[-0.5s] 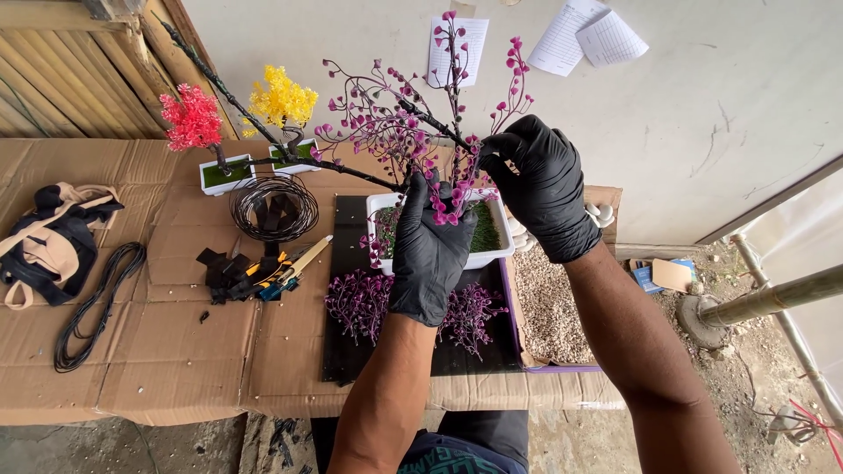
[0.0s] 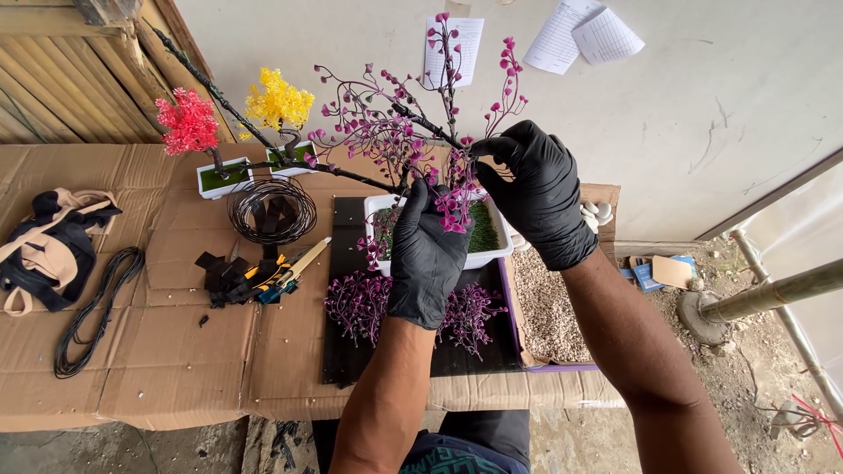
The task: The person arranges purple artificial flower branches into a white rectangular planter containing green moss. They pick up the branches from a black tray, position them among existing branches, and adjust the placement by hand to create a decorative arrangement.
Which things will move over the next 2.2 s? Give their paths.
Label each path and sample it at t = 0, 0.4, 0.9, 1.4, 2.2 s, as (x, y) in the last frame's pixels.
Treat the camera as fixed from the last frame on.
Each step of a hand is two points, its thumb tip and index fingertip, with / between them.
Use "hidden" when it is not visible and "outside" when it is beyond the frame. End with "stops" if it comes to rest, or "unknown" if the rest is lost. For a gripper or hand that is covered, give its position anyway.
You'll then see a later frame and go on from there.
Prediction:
purple artificial flower sprig: (456, 200) (459, 199) (464, 197) (486, 175) (472, 189)
left hand: (417, 183)/(438, 184) (420, 181)/(438, 174) (438, 186)/(448, 181) (458, 187)/(453, 185) (461, 258)/(458, 235)
right hand: (478, 154)/(481, 145) (480, 157)/(480, 143) (482, 154)/(477, 147) (481, 153)/(480, 144) (500, 156)/(494, 146)

